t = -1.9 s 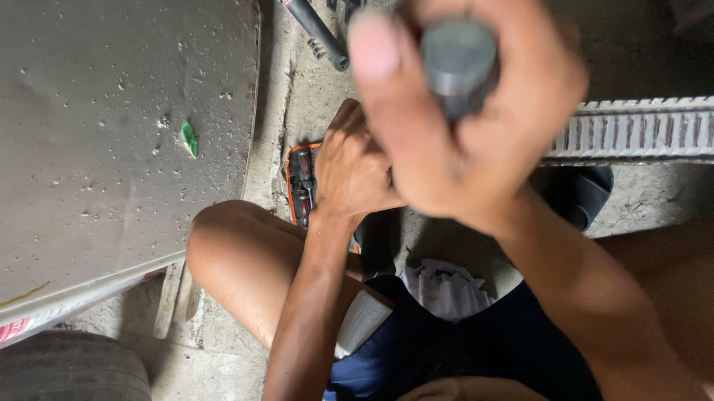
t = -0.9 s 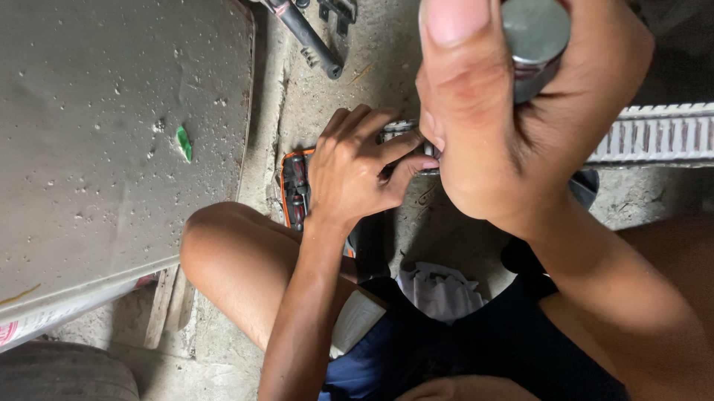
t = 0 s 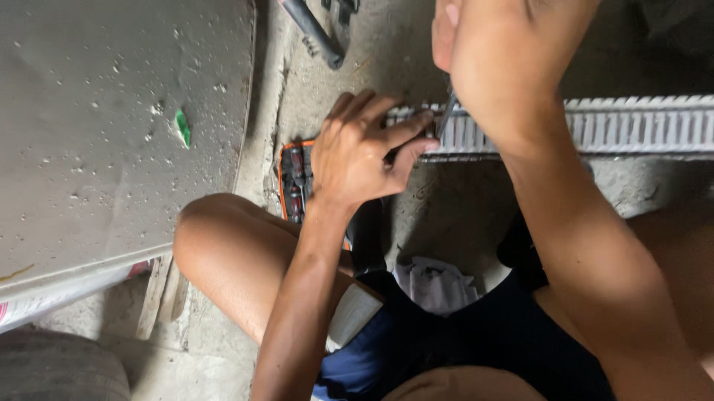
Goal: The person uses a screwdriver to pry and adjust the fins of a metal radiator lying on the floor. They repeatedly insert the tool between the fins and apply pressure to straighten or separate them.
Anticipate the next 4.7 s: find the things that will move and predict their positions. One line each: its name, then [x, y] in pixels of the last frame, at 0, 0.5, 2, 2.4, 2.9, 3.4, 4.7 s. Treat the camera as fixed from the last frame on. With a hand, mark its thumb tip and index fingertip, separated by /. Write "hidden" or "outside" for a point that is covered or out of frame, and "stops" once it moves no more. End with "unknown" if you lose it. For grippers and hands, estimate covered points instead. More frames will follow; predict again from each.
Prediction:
red and black flathead screwdriver: [452, 98] [508, 110] [520, 44] [534, 67] [477, 77] [544, 61] [503, 67]
metal radiator: [575, 127] [608, 136] [614, 135] [664, 136] [594, 133] [585, 135] [535, 138]
left hand: [435, 147]/[428, 120] [438, 158]/[425, 127] [424, 149]/[421, 132] [424, 153]/[422, 130] [442, 151]/[423, 123] [447, 155]/[424, 118] [447, 159]/[423, 125]
right hand: outside/[465, 3] [515, 29]/[494, 83] [428, 19]/[465, 28] [469, 30]/[479, 55] outside/[496, 14] outside/[529, 67] outside

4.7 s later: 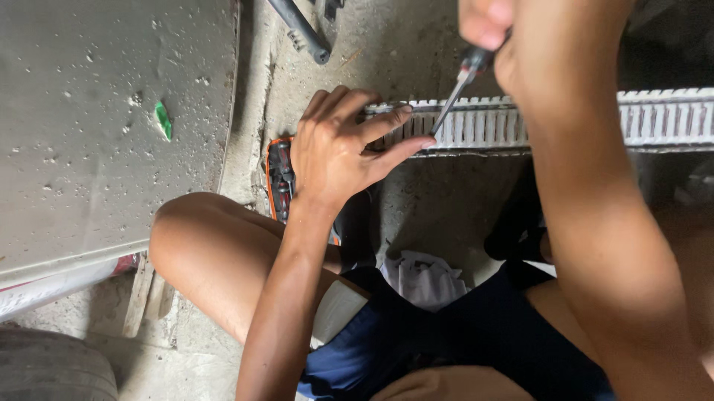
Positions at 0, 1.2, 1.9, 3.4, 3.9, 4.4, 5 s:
red and black flathead screwdriver: [480, 53] [467, 67] [494, 71] [653, 78] [605, 38] [457, 27] [456, 36]
metal radiator: [513, 125] [499, 142] [588, 128] [519, 136] [502, 143] [514, 141] [510, 144]
left hand: [427, 147]/[403, 114] [429, 162]/[404, 129] [435, 173]/[402, 122] [433, 178]/[404, 103] [434, 179]/[405, 106] [442, 180]/[438, 105] [438, 180]/[431, 115]
right hand: outside outside/[486, 17] outside/[471, 36] outside/[644, 75] outside/[590, 23] outside outside

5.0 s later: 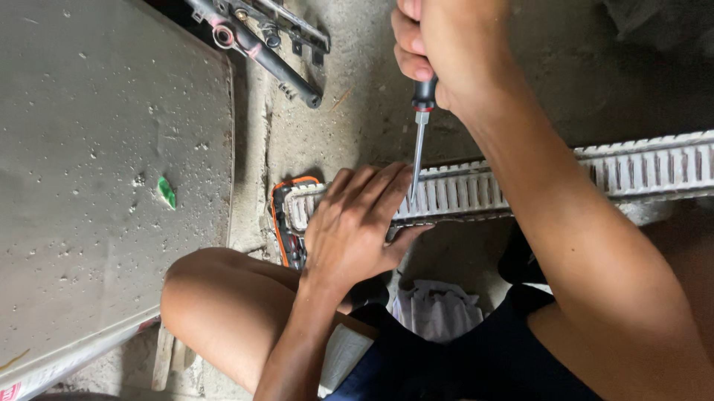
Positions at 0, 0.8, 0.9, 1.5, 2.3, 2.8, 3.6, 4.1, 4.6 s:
red and black flathead screwdriver: [424, 89] [430, 81] [430, 81] [427, 92] [429, 93] [435, 87] [553, 24] [650, 109] [585, 137]
metal radiator: [491, 187] [500, 187] [497, 185] [490, 191] [489, 191] [492, 188] [570, 170] [512, 191] [592, 174]
left hand: [426, 227]/[409, 167] [426, 225]/[408, 155] [424, 227]/[405, 143] [420, 234]/[429, 174] [421, 234]/[430, 174] [420, 230]/[431, 166] [418, 225]/[407, 147] [446, 231]/[442, 162] [432, 221]/[436, 190]

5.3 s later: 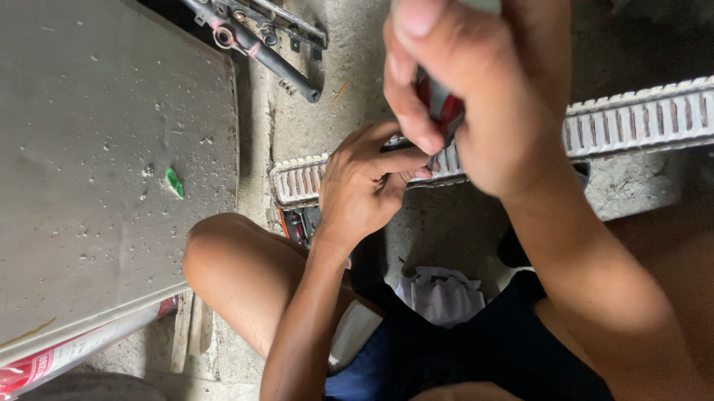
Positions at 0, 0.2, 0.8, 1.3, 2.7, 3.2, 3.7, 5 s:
red and black flathead screwdriver: [446, 111] [456, 121] [476, 83] [464, 91] [661, 74] [650, 77] [616, 29] [395, 89]
metal radiator: [571, 131] [602, 127] [599, 135] [592, 136] [502, 144] [496, 146] [503, 165] [515, 163]
left hand: [411, 172]/[427, 164] [417, 174]/[429, 160] [409, 180]/[423, 160] [407, 186]/[420, 163] [424, 179]/[425, 164] [407, 171]/[415, 168] [396, 203]/[382, 122] [350, 201]/[345, 167]
right hand: [416, 14]/[407, 40] [446, 35]/[434, 53] [403, 55]/[426, 47] [402, 45]/[432, 32] outside outside outside [337, 156]/[337, 126]

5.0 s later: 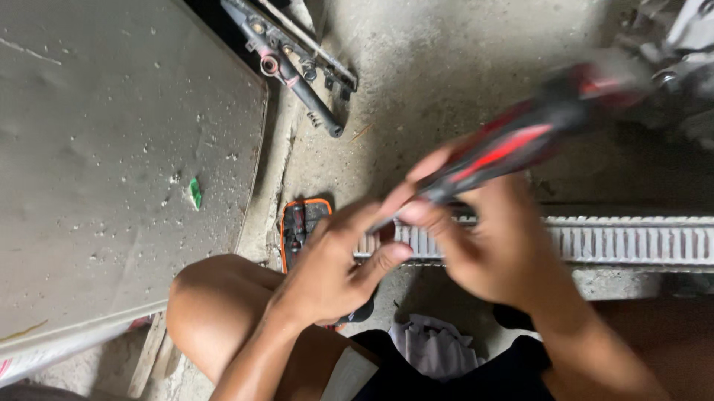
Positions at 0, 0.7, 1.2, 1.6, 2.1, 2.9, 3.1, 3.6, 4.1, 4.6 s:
red and black flathead screwdriver: [480, 162] [539, 162] [530, 167] [546, 163] [489, 185] [468, 228] [432, 261] [527, 260] [588, 210] [571, 179]
metal radiator: [563, 242] [497, 236] [495, 235] [495, 239] [487, 237] [492, 242] [532, 236] [454, 237] [505, 238] [483, 234]
left hand: [397, 247]/[395, 214] [380, 278]/[394, 263] [383, 291]/[398, 252] [364, 266]/[363, 256] [381, 272]/[381, 264] [381, 271]/[385, 252] [380, 264]/[386, 245] [386, 253]/[398, 225] [405, 237]/[400, 234] [403, 233]/[393, 238]
right hand: [410, 208]/[416, 182] [472, 189]/[518, 142] [467, 191]/[513, 149] [475, 186]/[520, 146] [428, 221]/[455, 187] [418, 246]/[430, 221] [411, 262]/[412, 236] [453, 246]/[462, 233] [493, 195]/[535, 190] [492, 170]/[535, 160]

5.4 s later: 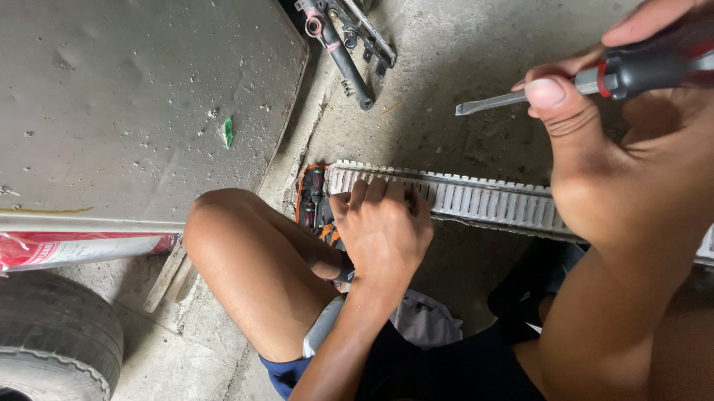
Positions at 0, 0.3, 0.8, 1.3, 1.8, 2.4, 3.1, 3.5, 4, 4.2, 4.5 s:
red and black flathead screwdriver: [625, 74] [630, 73] [592, 86] [516, 153] [514, 190] [570, 148] [566, 136] [572, 126] stops
metal radiator: [519, 208] [516, 209] [511, 204] [501, 207] [563, 221] [504, 212] [498, 208] [510, 210] stops
left hand: [416, 196]/[403, 199] [417, 204]/[403, 207] [375, 194]/[364, 188] [415, 231]/[401, 170] [417, 231]/[402, 172] [415, 234]/[401, 170] [415, 219]/[435, 196] [427, 217]/[429, 211] [428, 201]/[429, 201] [431, 198]/[423, 179] [426, 229]/[419, 199]
right hand: [539, 92]/[573, 77] [547, 89]/[576, 71] [532, 97]/[556, 81] [448, 170]/[459, 159] [456, 190]/[470, 173] [507, 161]/[526, 141] [512, 146]/[534, 132] [526, 132]/[541, 127] stops

